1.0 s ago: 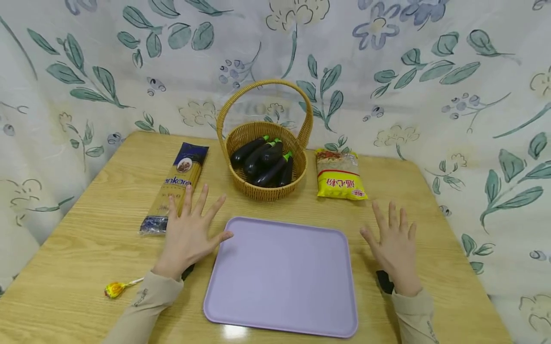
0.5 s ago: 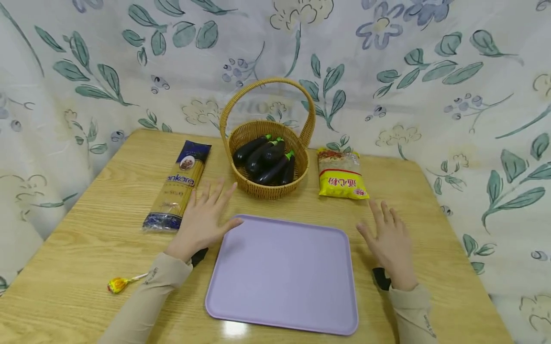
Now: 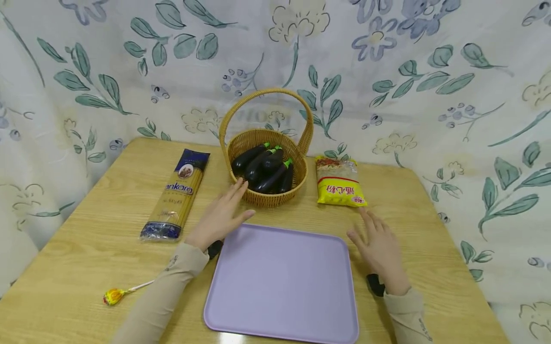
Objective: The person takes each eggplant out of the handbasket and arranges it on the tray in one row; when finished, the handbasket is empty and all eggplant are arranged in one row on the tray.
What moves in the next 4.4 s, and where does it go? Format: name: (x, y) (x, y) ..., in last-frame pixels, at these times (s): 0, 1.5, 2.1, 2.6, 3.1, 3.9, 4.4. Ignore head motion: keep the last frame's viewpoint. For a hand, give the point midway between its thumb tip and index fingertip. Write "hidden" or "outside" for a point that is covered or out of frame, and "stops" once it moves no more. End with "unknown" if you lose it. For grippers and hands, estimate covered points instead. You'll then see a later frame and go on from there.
dark purple eggplant: (257, 163) (257, 163) (257, 163) (257, 163) (257, 163) (252, 164) (240, 165)
right hand: (349, 219) (286, 165) (273, 159) (268, 153) (261, 152) (257, 163) (266, 162)

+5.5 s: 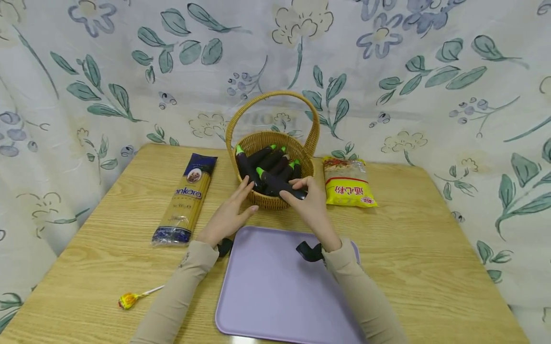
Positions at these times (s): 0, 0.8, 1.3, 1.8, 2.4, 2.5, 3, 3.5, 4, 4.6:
dark purple eggplant: (280, 186) (276, 216) (256, 247) (237, 261) stops
right hand: (282, 190) (272, 216) (254, 226) (249, 232) (258, 229) (258, 230) (266, 207) (260, 170) (251, 165) (243, 162)

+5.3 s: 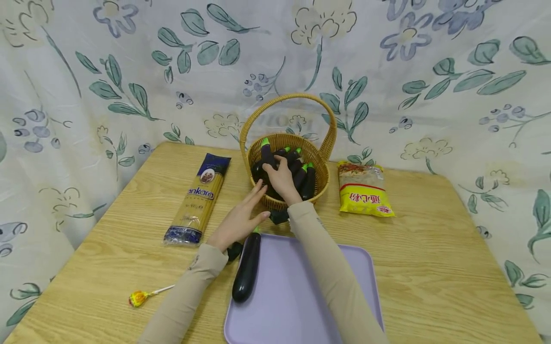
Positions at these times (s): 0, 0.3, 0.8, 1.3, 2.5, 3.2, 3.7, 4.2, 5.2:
dark purple eggplant: (269, 162) (274, 160) (287, 162) (294, 182) (280, 254) (274, 268) stops
right hand: (264, 159) (271, 157) (284, 156) (289, 175) (271, 244) (274, 256) (278, 257) (282, 250) (306, 174)

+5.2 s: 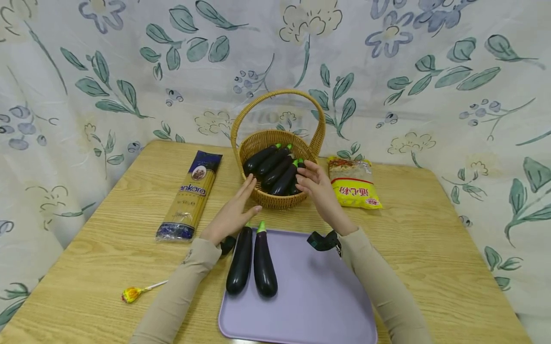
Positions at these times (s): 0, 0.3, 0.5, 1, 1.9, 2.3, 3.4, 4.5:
dark purple eggplant: (283, 180) (283, 180) (283, 180) (283, 179) (283, 178) (278, 172) (291, 165) (291, 215)
right hand: (297, 169) (292, 162) (289, 160) (287, 158) (285, 153) (273, 158) (290, 143) (285, 187)

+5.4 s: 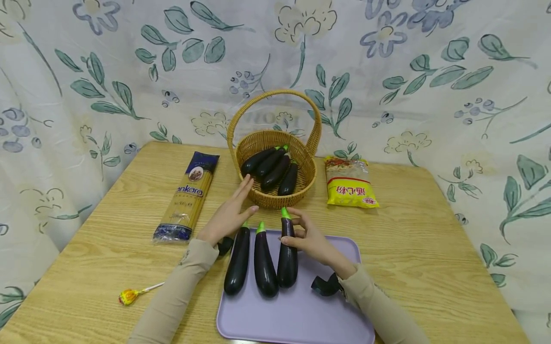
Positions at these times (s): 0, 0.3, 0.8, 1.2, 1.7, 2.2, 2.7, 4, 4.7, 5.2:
dark purple eggplant: (288, 252) (280, 255) (279, 262) stops
right hand: (277, 223) (274, 228) (272, 233) (272, 232) (283, 211) (295, 175) (294, 159) (283, 158) (285, 164) (283, 168)

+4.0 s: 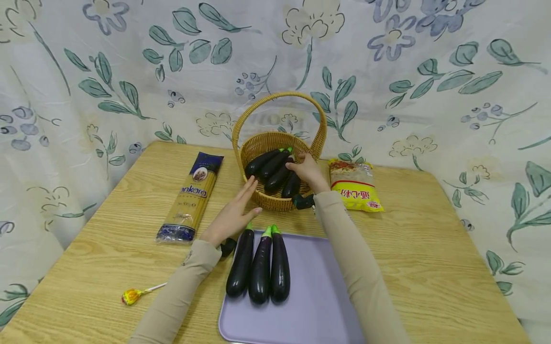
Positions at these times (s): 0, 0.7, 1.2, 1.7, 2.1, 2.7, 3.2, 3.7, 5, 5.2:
dark purple eggplant: (292, 183) (292, 184) (290, 185) (286, 175) (289, 172) (290, 179) (292, 192) (295, 209) (298, 260) (298, 264)
right hand: (288, 159) (289, 166) (287, 170) (285, 162) (288, 158) (289, 163) (290, 174) (291, 191) (290, 237) (290, 242)

